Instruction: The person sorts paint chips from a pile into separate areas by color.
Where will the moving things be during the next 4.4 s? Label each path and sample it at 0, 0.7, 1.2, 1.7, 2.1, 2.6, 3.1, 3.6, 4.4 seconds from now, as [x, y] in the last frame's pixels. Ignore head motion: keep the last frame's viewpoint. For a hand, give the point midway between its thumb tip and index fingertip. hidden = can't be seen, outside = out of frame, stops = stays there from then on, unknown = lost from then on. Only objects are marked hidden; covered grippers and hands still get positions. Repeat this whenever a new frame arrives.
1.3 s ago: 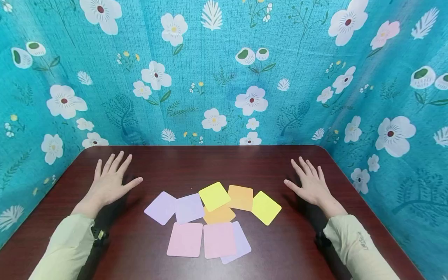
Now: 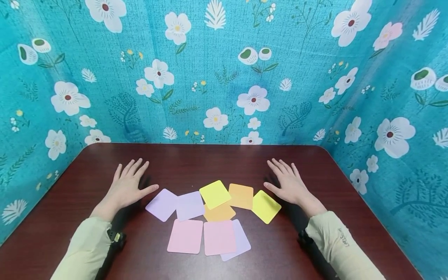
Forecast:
yellow square paint chip: [215, 194] [215, 194] [215, 194] [215, 194] [215, 194] [215, 194] [215, 195] [214, 195] [210, 186]
left hand: [155, 174] [169, 179] [181, 182] [192, 186] [198, 189] [209, 196] [210, 200] [210, 197] [206, 188]
right hand: [270, 173] [257, 178] [245, 183] [234, 187] [228, 190] [222, 194] [220, 194] [218, 194] [217, 188]

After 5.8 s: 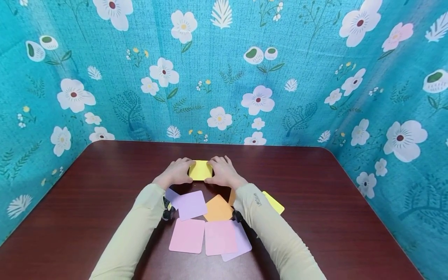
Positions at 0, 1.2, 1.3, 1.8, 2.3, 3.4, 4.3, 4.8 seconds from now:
left hand: [198, 171] [195, 168] [195, 168] [195, 168] [194, 168] [193, 182] [192, 203] [193, 207]

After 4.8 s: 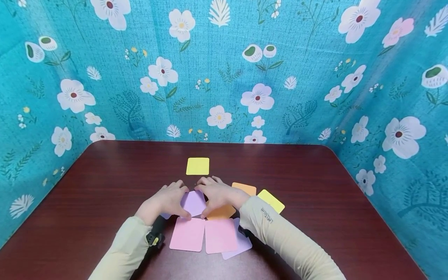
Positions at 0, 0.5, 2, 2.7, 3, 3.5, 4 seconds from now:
lavender square paint chip: [193, 204] [194, 203] [209, 186] [218, 179] [221, 175] [222, 168] [222, 165]
left hand: [193, 206] [193, 206] [205, 189] [214, 181] [217, 177] [218, 169] [218, 166]
right hand: [200, 204] [200, 202] [218, 187] [227, 181] [230, 177] [230, 170] [230, 169]

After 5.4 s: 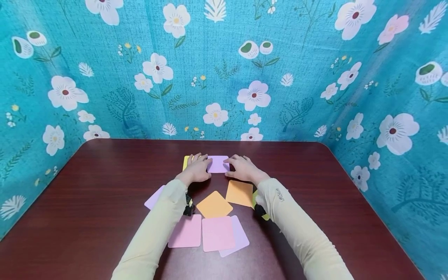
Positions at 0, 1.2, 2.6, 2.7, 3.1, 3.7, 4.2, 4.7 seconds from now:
orange square paint chip: [239, 193] [239, 192] [241, 184] [241, 183] [241, 177] [241, 172] [242, 168] [243, 164]
left hand: [215, 167] [234, 189] [240, 185] [240, 184] [239, 178] [239, 174] [240, 169] [241, 167]
right hand: [228, 168] [242, 190] [249, 186] [249, 184] [251, 179] [252, 175] [252, 170] [252, 168]

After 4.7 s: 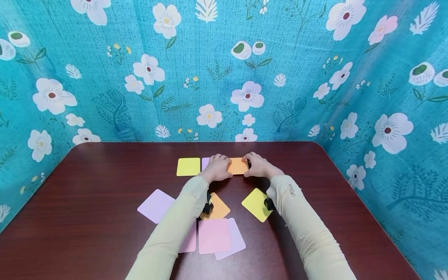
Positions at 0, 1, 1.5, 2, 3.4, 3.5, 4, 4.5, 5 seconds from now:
yellow square paint chip: [258, 205] [258, 205] [258, 205] [258, 205] [258, 202] [258, 201] [254, 197] [244, 190] [235, 182]
left hand: [236, 169] [236, 168] [241, 173] [250, 184] [257, 201] [257, 201] [252, 197] [242, 189] [232, 181]
right hand: [247, 169] [246, 169] [249, 173] [259, 182] [265, 205] [264, 206] [260, 200] [252, 192] [246, 186]

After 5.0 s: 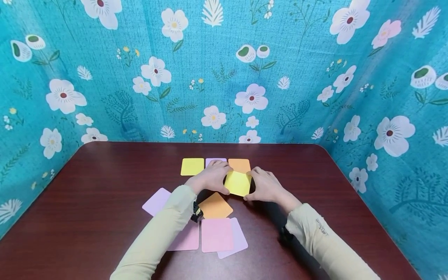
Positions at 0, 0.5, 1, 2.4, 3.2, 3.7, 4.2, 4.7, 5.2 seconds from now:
yellow square paint chip: [238, 183] [222, 177] [210, 172] [194, 165] stops
left hand: [235, 182] [220, 177] [208, 172] [192, 167] [191, 170] [191, 170] [197, 175] [205, 188] [214, 203]
right hand: [249, 187] [234, 179] [222, 174] [204, 168] [203, 169] [207, 169] [211, 174] [217, 185] [222, 199]

